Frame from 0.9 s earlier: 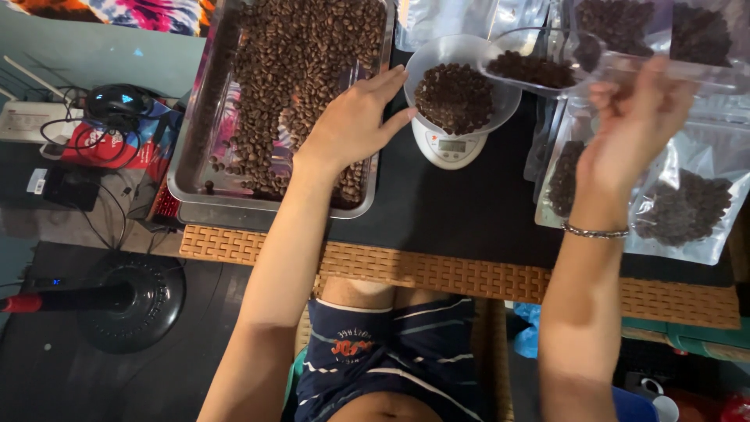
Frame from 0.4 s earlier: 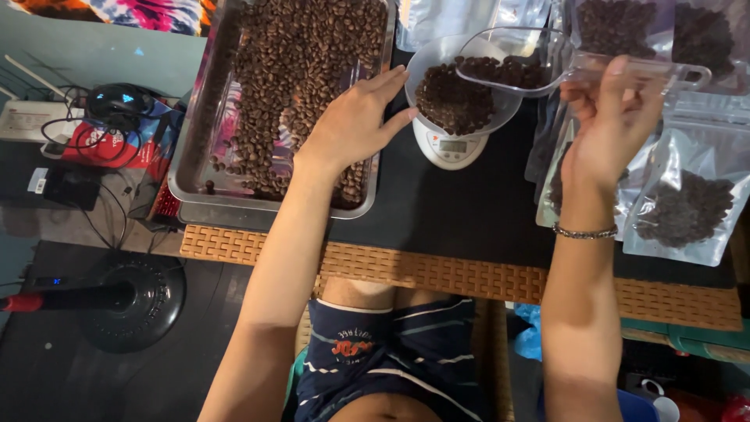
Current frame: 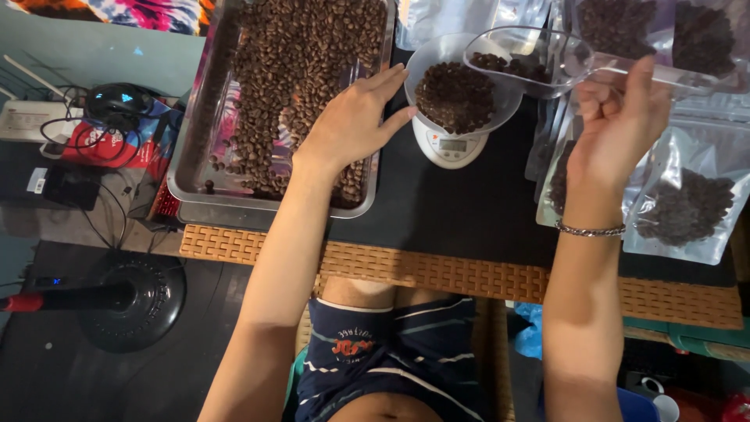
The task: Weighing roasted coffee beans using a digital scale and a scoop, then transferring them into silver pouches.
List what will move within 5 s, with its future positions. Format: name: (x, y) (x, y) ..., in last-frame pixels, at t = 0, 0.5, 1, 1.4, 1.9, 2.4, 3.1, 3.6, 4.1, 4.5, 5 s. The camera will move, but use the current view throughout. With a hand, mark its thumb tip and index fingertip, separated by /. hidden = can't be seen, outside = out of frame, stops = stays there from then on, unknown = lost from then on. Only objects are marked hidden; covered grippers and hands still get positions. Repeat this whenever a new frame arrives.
clear plastic scoop: (568, 62) (577, 71) (583, 76) (588, 71) (586, 71) (583, 77) (595, 71) (606, 65) (613, 65) (612, 68) (600, 74)
left hand: (412, 112)/(406, 68) (411, 111)/(405, 68) (411, 111)/(405, 67) (410, 111)/(404, 67) (411, 110)/(404, 68) (412, 111)/(405, 67) (412, 111)/(404, 67) (450, 115)/(455, 84) (473, 116)/(469, 72) (462, 131)/(436, 51) (431, 87)/(412, 28)
right hand: (647, 63)/(615, 80) (665, 64)/(656, 70) (673, 70)/(676, 66) (677, 73)/(674, 74) (678, 70)/(698, 51) (668, 65)/(667, 82) (688, 72)/(695, 72) (694, 75)/(682, 67) (705, 83)/(669, 94) (704, 82)/(670, 94) (694, 83)/(663, 91)

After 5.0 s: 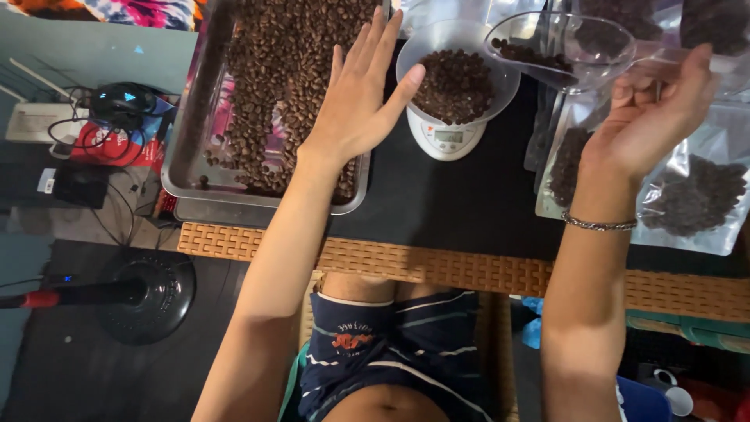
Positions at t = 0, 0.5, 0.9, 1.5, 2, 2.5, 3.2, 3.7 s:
clear plastic scoop: (599, 55) (581, 61) (587, 56) (586, 50) (593, 50) (544, 54) (567, 52) (473, 57)
left hand: (419, 75)/(399, 14) (420, 81)/(406, 34) (421, 84)/(407, 33) (422, 84)/(407, 34) (422, 84)/(408, 35) (422, 84)/(408, 36) (421, 84)/(407, 34) (410, 62)/(408, 20)
right hand: (699, 62)/(667, 72) (678, 54)/(699, 32) (675, 48)/(677, 38) (671, 46)/(693, 27) (680, 49)/(681, 44) (623, 49)/(628, 33) (653, 53)/(619, 68) (508, 98)/(517, 79)

